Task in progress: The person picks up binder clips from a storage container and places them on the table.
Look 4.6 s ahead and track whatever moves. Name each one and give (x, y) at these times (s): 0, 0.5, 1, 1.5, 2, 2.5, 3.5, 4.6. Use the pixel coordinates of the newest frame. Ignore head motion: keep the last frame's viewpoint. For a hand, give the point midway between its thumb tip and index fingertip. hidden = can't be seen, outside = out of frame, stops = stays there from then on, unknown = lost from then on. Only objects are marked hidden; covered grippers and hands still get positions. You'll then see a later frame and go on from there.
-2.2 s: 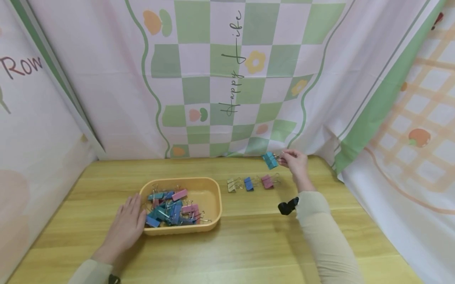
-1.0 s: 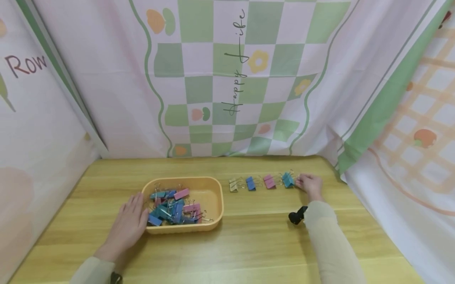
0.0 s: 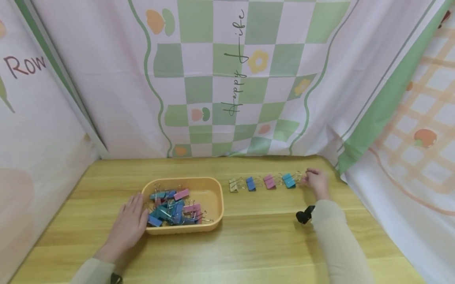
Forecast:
pink binder clip: (192, 208) (192, 208) (192, 208) (192, 208) (192, 208) (192, 208) (190, 207) (205, 186)
right hand: (317, 171) (300, 146) (260, 146) (223, 166) (203, 187) (199, 199) (203, 201) (218, 179)

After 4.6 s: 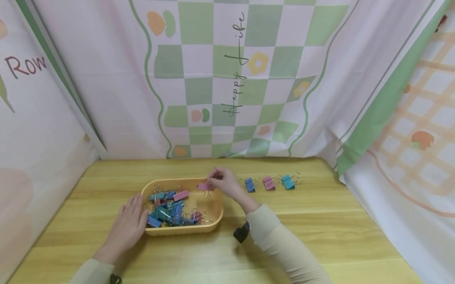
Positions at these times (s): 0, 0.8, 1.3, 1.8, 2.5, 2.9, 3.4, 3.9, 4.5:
pink binder clip: (205, 187) (227, 174) (249, 165) (280, 161) (305, 168) (307, 181) stops
right hand: (217, 180) (241, 165) (265, 155) (296, 152) (323, 163) (326, 175) (326, 181) (328, 182) (328, 184)

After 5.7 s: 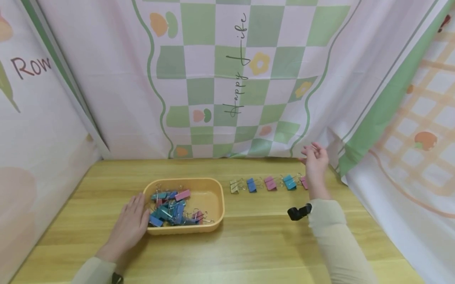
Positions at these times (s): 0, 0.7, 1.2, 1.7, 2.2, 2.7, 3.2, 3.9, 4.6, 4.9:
pink binder clip: (198, 216) (198, 216) (198, 216) (198, 216) (198, 216) (200, 215) (201, 209) (213, 191) (235, 192) (237, 200)
right hand: (319, 145) (250, 152) (220, 182) (212, 205) (208, 212) (207, 209) (213, 198) (232, 180) (254, 185) (254, 191)

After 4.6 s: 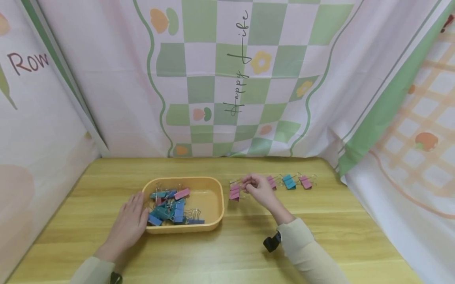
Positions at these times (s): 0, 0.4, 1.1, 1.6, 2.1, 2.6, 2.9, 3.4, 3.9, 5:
pink binder clip: (235, 192) (237, 199) stops
blue binder clip: (179, 211) (179, 211) (179, 211) (179, 211) (179, 211) (179, 211) (179, 211) (179, 211) (179, 211) (201, 196)
right hand: (254, 184) (253, 190) (251, 192) (254, 184) (235, 181) (211, 196) (203, 204) (197, 211) (196, 211) (221, 188)

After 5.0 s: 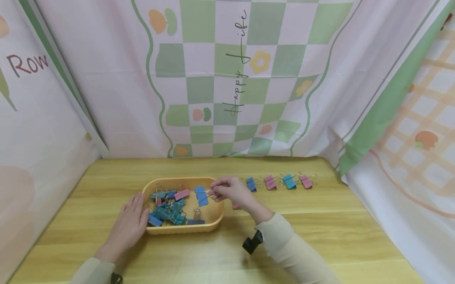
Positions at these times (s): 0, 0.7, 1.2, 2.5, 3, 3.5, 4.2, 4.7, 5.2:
blue binder clip: (201, 196) (228, 185) (248, 186) (256, 201) stops
right hand: (221, 189) (247, 179) (266, 179) (273, 190) (275, 179) (256, 171) (222, 185) (209, 199) (203, 208)

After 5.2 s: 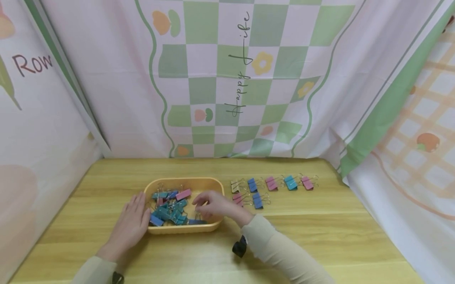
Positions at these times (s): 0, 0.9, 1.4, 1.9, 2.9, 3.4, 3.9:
blue binder clip: (197, 222) (196, 222) (199, 218) (205, 205) (232, 188) (251, 184) (269, 186)
right hand: (204, 208) (204, 215) (208, 206) (217, 193) (249, 177) (268, 175) (287, 178)

